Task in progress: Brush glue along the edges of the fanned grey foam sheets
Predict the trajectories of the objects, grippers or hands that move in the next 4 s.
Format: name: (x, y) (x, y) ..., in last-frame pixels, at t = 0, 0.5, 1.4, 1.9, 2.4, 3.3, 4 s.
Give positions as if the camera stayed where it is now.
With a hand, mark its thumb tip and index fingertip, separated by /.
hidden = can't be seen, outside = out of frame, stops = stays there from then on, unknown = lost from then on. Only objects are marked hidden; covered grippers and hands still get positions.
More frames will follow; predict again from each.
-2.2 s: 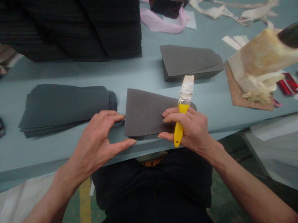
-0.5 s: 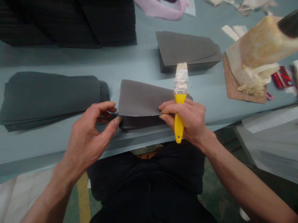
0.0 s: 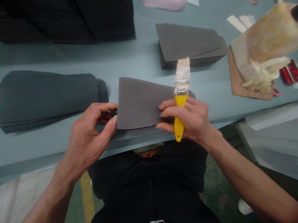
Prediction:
yellow-handled glue brush: (181, 100) (179, 102) (184, 103) (197, 99) (195, 98) stops
left hand: (116, 118)/(117, 108) (109, 116)/(110, 114) (127, 99)/(116, 110) unknown
right hand: (154, 126)/(161, 117) (158, 116)/(162, 117) (160, 123)/(166, 119) (176, 110)/(174, 113) (168, 114)/(172, 111) (159, 127)/(169, 107) (159, 127)/(168, 107)

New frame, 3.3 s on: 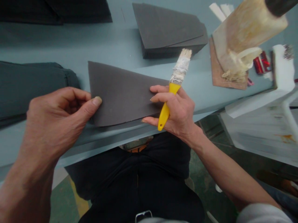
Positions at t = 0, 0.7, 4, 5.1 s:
left hand: (98, 102)/(94, 104) (97, 106)/(90, 111) (89, 100)/(79, 108) (97, 107)/(91, 114)

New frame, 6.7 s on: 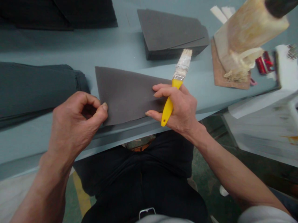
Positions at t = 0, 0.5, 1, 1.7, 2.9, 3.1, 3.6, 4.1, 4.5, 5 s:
yellow-handled glue brush: (176, 85) (176, 86) (176, 86) (175, 87) (174, 86) (174, 85) (174, 87) (174, 88) (172, 84) (169, 84)
left hand: (104, 107)/(99, 111) (102, 106)/(91, 95) (111, 113)/(129, 99) (108, 108)/(123, 87) (128, 106)/(131, 83) (128, 107)/(129, 83) (133, 109)/(132, 84) (138, 111)/(132, 83) stops
right hand: (144, 111)/(154, 99) (143, 112)/(154, 99) (145, 111)/(154, 98) (143, 112)/(153, 98) (143, 111)/(152, 97) (142, 112)/(152, 97) (143, 111)/(152, 97) (145, 112)/(152, 98) (142, 109)/(152, 95) (140, 107)/(149, 93)

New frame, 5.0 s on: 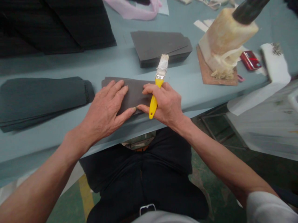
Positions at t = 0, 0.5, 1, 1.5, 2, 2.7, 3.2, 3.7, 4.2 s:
yellow-handled glue brush: (158, 85) (143, 86) stops
left hand: (134, 110)/(129, 88) (134, 110)/(131, 88) (125, 104)/(131, 91) (136, 145)/(133, 147) (139, 140)/(139, 140) (123, 117)/(126, 125) (132, 120)/(135, 123) (133, 115)/(132, 120) (134, 114)/(131, 120)
right hand: (135, 105)/(143, 94) (132, 105)/(130, 99) (127, 112)/(128, 97) stops

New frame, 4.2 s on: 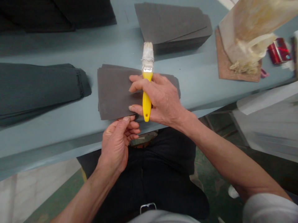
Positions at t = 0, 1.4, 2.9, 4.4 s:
yellow-handled glue brush: (148, 80) (148, 79) (147, 83) (162, 93)
left hand: (137, 114)/(133, 119) (139, 112)/(132, 119) (126, 121)/(103, 82) (115, 54)/(120, 76)
right hand: (128, 110)/(130, 90) (128, 108)/(128, 90) (131, 108)/(131, 93) (139, 108)/(143, 97)

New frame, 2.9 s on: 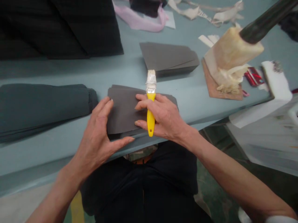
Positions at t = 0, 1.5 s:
yellow-handled glue brush: (151, 101) (164, 110)
left hand: (132, 135)/(113, 100) (126, 79)/(127, 94)
right hand: (136, 123)/(137, 109) (143, 123)/(147, 113)

